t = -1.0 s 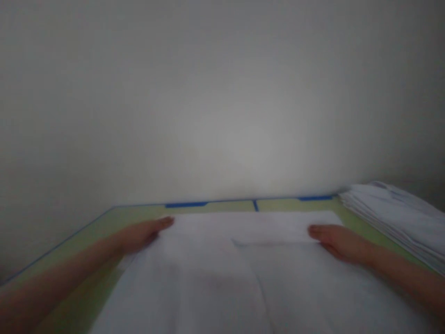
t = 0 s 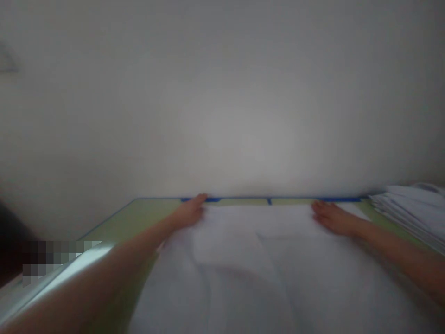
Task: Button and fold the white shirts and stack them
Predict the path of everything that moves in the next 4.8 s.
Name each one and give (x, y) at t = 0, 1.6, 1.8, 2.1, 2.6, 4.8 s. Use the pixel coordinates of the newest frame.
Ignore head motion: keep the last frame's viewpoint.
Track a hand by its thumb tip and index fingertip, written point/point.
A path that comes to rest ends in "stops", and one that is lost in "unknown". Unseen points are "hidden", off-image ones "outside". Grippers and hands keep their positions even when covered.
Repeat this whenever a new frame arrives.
white shirt: (273, 267) (272, 269) (276, 271) (276, 268) (274, 266) (262, 278)
left hand: (203, 212)/(207, 198) (203, 231)/(205, 210) (203, 232)/(204, 209) (201, 232)/(202, 208) (198, 231)/(205, 210) (205, 232)/(209, 210)

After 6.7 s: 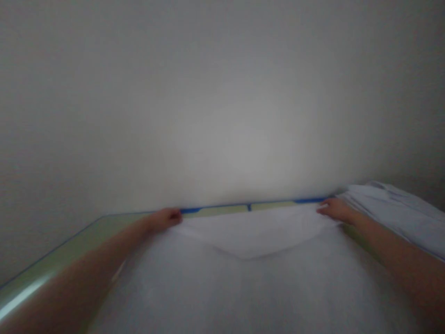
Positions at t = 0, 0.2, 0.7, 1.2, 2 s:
left hand: (180, 221)/(179, 223) (180, 220)/(178, 223) (176, 221)/(175, 224) (215, 229)/(215, 216) (191, 233)/(190, 217)
right hand: (319, 209)/(321, 208) (318, 203)/(316, 202) (319, 201)/(320, 195) (237, 213)/(237, 210) (296, 216)/(297, 206)

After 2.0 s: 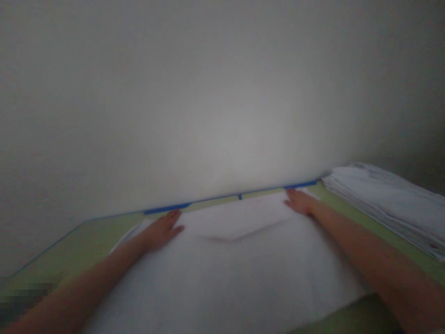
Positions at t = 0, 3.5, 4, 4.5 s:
white shirt: (240, 258) (221, 233) (220, 241) (219, 253)
left hand: (181, 229)/(180, 214) (107, 284)/(118, 265) unknown
right hand: (285, 202)/(286, 192) (327, 211)/(321, 204) unknown

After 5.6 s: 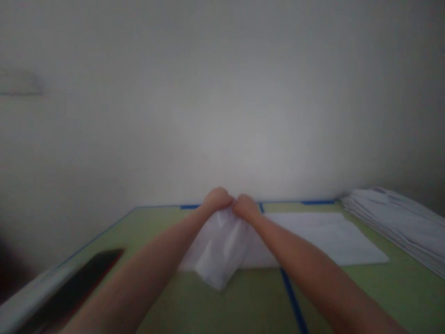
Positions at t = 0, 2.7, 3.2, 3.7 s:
white shirt: (257, 243) (272, 242) (267, 243) (260, 239)
left hand: (230, 200)/(226, 202) (188, 251)/(194, 241) unknown

